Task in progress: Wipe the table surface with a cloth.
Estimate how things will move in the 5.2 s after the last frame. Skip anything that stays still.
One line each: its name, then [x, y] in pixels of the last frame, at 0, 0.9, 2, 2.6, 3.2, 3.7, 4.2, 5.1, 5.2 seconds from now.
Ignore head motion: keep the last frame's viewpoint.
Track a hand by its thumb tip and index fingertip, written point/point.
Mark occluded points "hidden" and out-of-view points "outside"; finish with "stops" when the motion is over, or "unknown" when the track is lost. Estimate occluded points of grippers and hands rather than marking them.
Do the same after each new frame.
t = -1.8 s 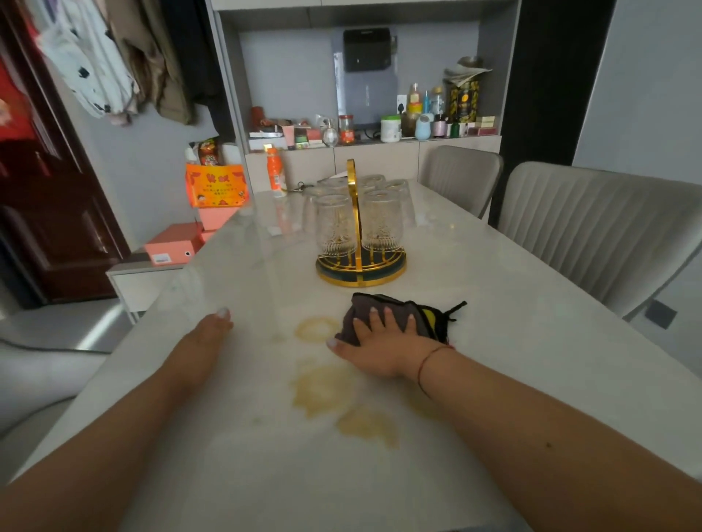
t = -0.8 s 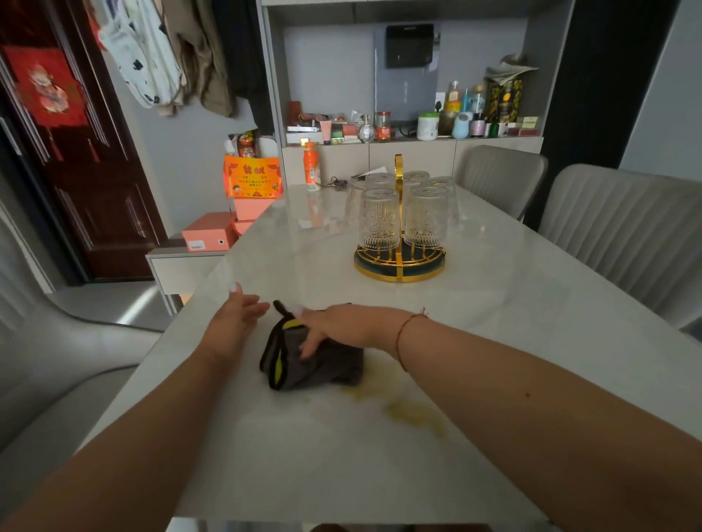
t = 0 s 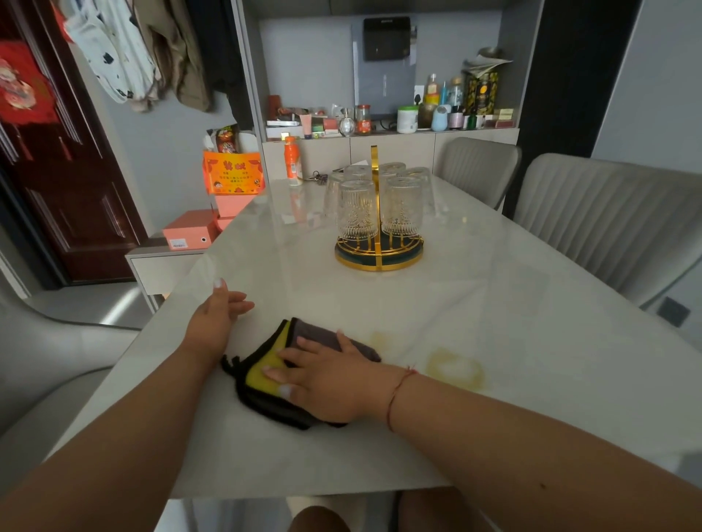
gray and yellow cleaning cloth: [302, 371] [388, 341] [506, 342] [429, 321] [479, 334] [535, 306] [459, 272] [309, 281] [296, 292]
left hand: [218, 276]/[249, 298] [260, 282]/[283, 304] [267, 283]/[290, 307] [266, 282]/[289, 309] [261, 281]/[288, 310] [262, 281]/[290, 310] [263, 280]/[290, 308] [237, 305]/[233, 297] [228, 294]/[229, 296]
right hand: [287, 383]/[269, 361] [323, 338]/[353, 347] [455, 322]/[490, 346] [373, 303]/[400, 299] [454, 324]/[491, 317] [481, 312]/[514, 294] [413, 281]/[433, 267] [283, 295]/[285, 285] [274, 309]/[271, 297]

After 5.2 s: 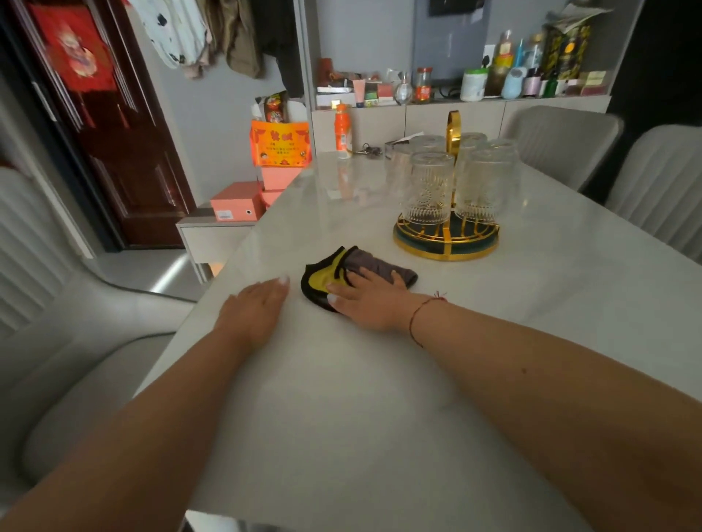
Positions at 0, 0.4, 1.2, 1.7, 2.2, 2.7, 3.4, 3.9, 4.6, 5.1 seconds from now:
gray and yellow cleaning cloth: [355, 280] [348, 361] outside [590, 443] [554, 455] [552, 453] [548, 448] [577, 459] [603, 120] [537, 387]
left hand: [283, 278]/[282, 278] [280, 271]/[291, 285] [423, 306]/[419, 327] [458, 332]/[456, 349] [525, 415]/[542, 370] [480, 413]/[497, 426] [502, 415]/[525, 427] [526, 457]/[540, 398] [562, 5]/[544, 57] [505, 372]/[492, 377]
right hand: [332, 297]/[326, 282] [334, 403]/[320, 369] outside/[666, 365] [576, 519]/[511, 417] [598, 461]/[597, 433] outside/[592, 484] [603, 494]/[612, 480] [627, 387]/[637, 396] outside [599, 361]/[584, 362]

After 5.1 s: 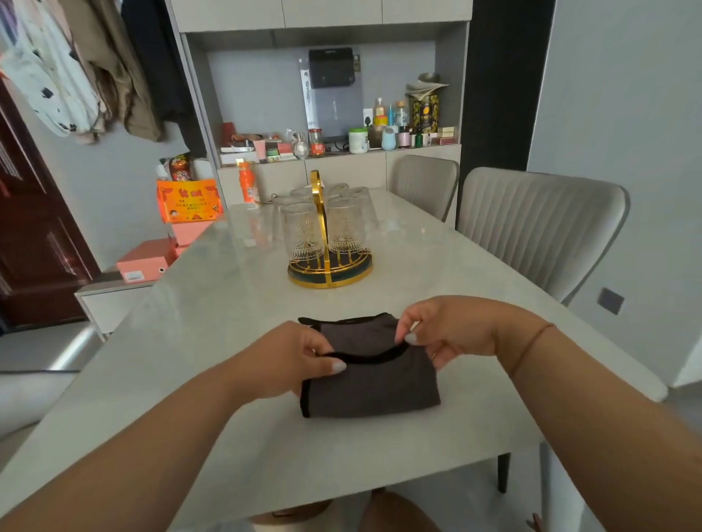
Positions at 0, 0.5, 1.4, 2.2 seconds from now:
gray and yellow cleaning cloth: [367, 370] [366, 361] [348, 347] [431, 277]
left hand: [343, 363]/[338, 370] [331, 396]/[344, 383] [325, 347]/[336, 341] [375, 311]/[358, 296]
right hand: [405, 341]/[395, 344] [417, 398]/[407, 380] [361, 354]/[338, 343] [400, 280]/[422, 270]

